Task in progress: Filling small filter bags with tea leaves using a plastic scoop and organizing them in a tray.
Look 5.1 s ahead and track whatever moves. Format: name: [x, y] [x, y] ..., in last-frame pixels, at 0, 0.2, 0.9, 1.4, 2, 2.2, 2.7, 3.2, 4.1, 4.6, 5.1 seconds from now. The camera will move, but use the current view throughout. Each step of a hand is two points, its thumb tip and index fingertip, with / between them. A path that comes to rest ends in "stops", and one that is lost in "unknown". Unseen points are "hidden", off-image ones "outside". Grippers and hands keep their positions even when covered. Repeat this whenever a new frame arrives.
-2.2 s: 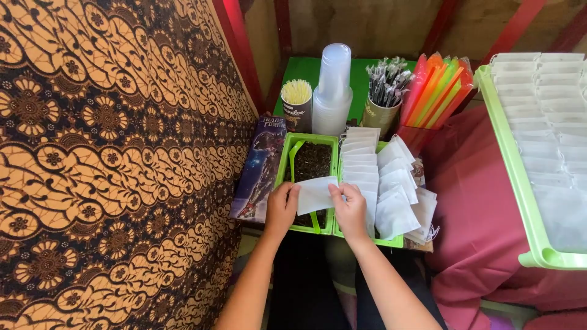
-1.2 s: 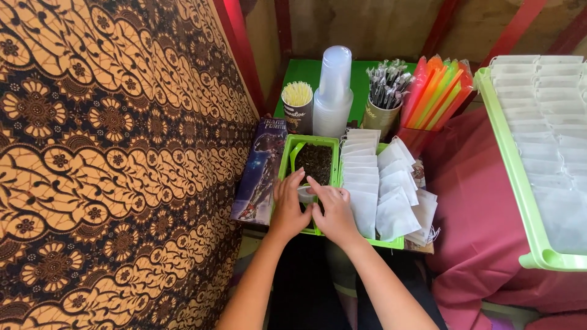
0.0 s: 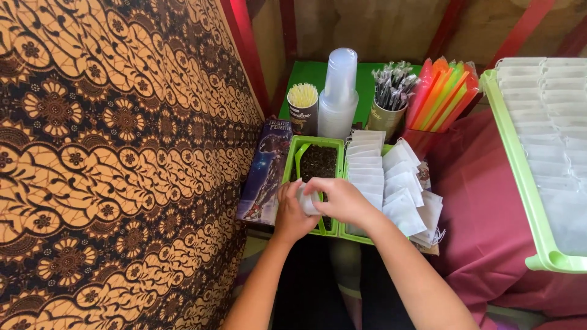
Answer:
white filter bag: [308, 201] [300, 194] [285, 187] [283, 185] [291, 186] [292, 186] [294, 186] [294, 187] [300, 197] [295, 191] [296, 191]
green plastic scoop: [319, 214] [319, 214] [313, 195] [307, 183] [313, 184] [314, 183] [324, 191] [335, 185] [309, 187] [328, 193] [324, 205]
left hand: [316, 209]/[300, 183] [313, 206]/[288, 179] [304, 194]/[275, 173] [303, 188]/[275, 172] [308, 192]/[282, 171] [309, 192]/[282, 171] [310, 193]/[284, 171] [314, 197]/[285, 172] [318, 202]/[294, 173] [314, 199]/[293, 181] [315, 197]/[292, 181]
right hand: [315, 203]/[307, 194] [312, 195]/[308, 187] [326, 202]/[328, 203] [317, 175]/[314, 180] [314, 181]/[321, 182] [322, 190]/[324, 185] [338, 193]/[333, 189] [356, 184]/[348, 183] [321, 203]/[313, 198] [339, 204]/[334, 199] [326, 210]/[326, 207]

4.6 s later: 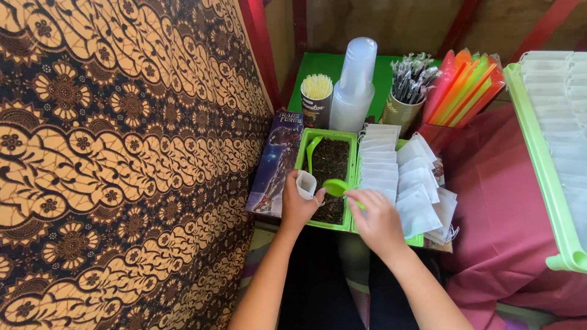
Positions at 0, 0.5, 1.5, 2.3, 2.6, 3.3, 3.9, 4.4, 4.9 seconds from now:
green plastic scoop: [340, 190] [334, 201] [353, 190] [324, 185] [324, 187] [344, 187] [335, 209] [347, 198] [351, 188]
right hand: [350, 200]/[345, 195] [336, 206]/[336, 203] [376, 190]/[364, 190] [330, 198]/[324, 194] [332, 202]/[325, 200] [356, 197]/[351, 191] [341, 204]/[339, 206] [369, 196]/[358, 197] [377, 185]/[365, 186]

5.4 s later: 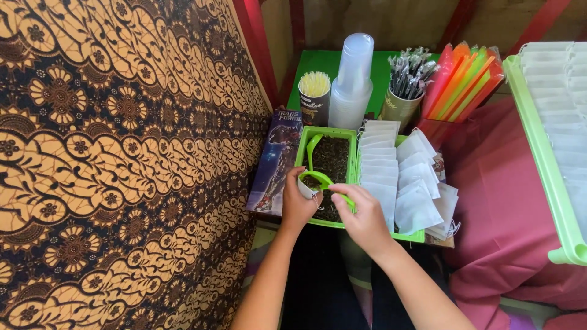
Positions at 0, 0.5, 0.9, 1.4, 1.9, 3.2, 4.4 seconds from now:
green plastic scoop: [326, 183] [320, 184] [341, 175] [331, 194] [332, 195] [346, 183] [324, 183]
left hand: [319, 193]/[302, 168] [321, 191]/[302, 168] [311, 184]/[298, 170] [318, 186]/[297, 169] stops
right hand: [336, 194]/[328, 188] [328, 203]/[322, 193] [355, 194]/[348, 184] [338, 203]/[334, 196] [345, 193]/[338, 192] [373, 182]/[359, 181] [336, 209]/[330, 194]

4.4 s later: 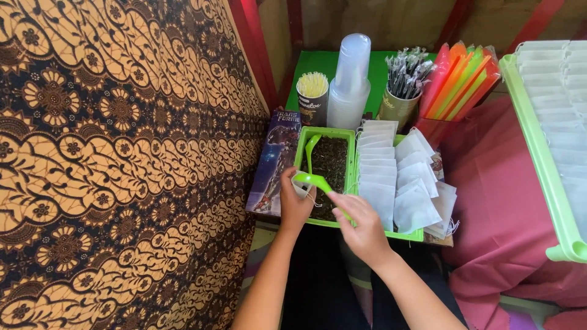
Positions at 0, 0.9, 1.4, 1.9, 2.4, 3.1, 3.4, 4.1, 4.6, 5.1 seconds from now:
white filter bag: [302, 186] [333, 198] [373, 181] [374, 189] [376, 191] [378, 194] [375, 201] [376, 203] [378, 200] [418, 212]
left hand: [315, 187]/[296, 168] [335, 184]/[347, 179] [382, 200]/[374, 181] [367, 191]/[365, 195] [369, 192]/[364, 195] [369, 194]/[367, 182] [366, 198]/[364, 180] [367, 196]/[367, 181] [369, 201]/[369, 182] [370, 202]/[371, 183]
right hand: [334, 210]/[327, 195] [351, 208]/[354, 188] [384, 192]/[385, 184] [373, 199]/[380, 195] [376, 199]/[378, 190] [383, 196]/[382, 190] [389, 194]/[386, 197] [385, 199]/[391, 206] [388, 201]/[405, 186] [430, 215]/[444, 202]

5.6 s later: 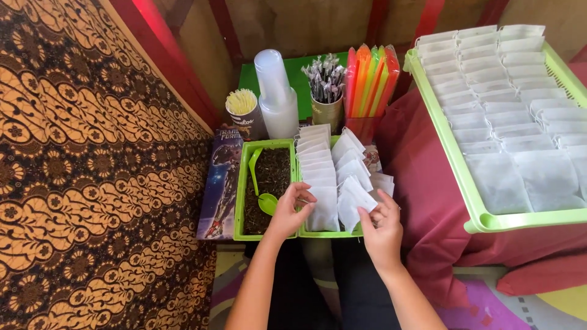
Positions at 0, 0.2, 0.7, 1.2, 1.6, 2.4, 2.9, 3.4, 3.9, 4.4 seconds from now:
white filter bag: hidden hidden hidden hidden [382, 192] [382, 192] [382, 199] [402, 209] [366, 202] [282, 204]
left hand: [312, 207]/[309, 190] [311, 205]/[311, 192] [311, 207]/[310, 192] [312, 206]/[312, 192] [311, 207]/[311, 192] [310, 208]/[310, 194] [311, 208]/[310, 194] [310, 208]/[311, 195] [310, 201]/[307, 178] [278, 209]/[267, 185]
right hand: [364, 211]/[382, 192] [362, 218]/[381, 198] [362, 219]/[361, 210] [377, 219]/[376, 206] [384, 226]/[377, 215] [382, 225]/[378, 220] [385, 223]/[380, 221] [418, 219]/[418, 211] [383, 210]/[379, 204] [295, 199]/[294, 207]

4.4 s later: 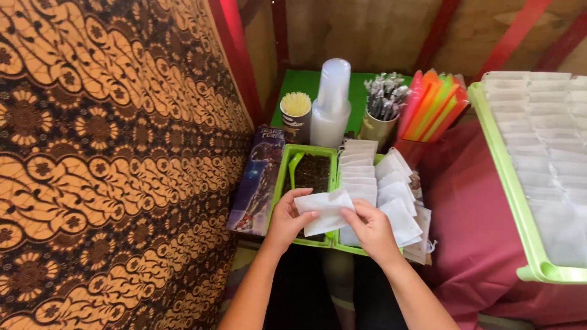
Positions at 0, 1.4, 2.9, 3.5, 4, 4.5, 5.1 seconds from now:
green plastic scoop: hidden [302, 211] [310, 218] [311, 220] [314, 220] [323, 214] [325, 209]
white filter bag: [325, 212] [266, 199] [275, 205] [278, 205] [278, 205] [278, 205] [282, 208]
left hand: [318, 216]/[310, 190] [283, 204]/[272, 186] [289, 209]/[278, 188] [291, 210]/[280, 187] [292, 212]/[281, 188] stops
right hand: [341, 210]/[339, 218] [308, 216]/[318, 218] [321, 218]/[317, 217] [323, 220]/[318, 220] [327, 219]/[319, 217] [339, 214]/[330, 210] [351, 204]/[340, 204]

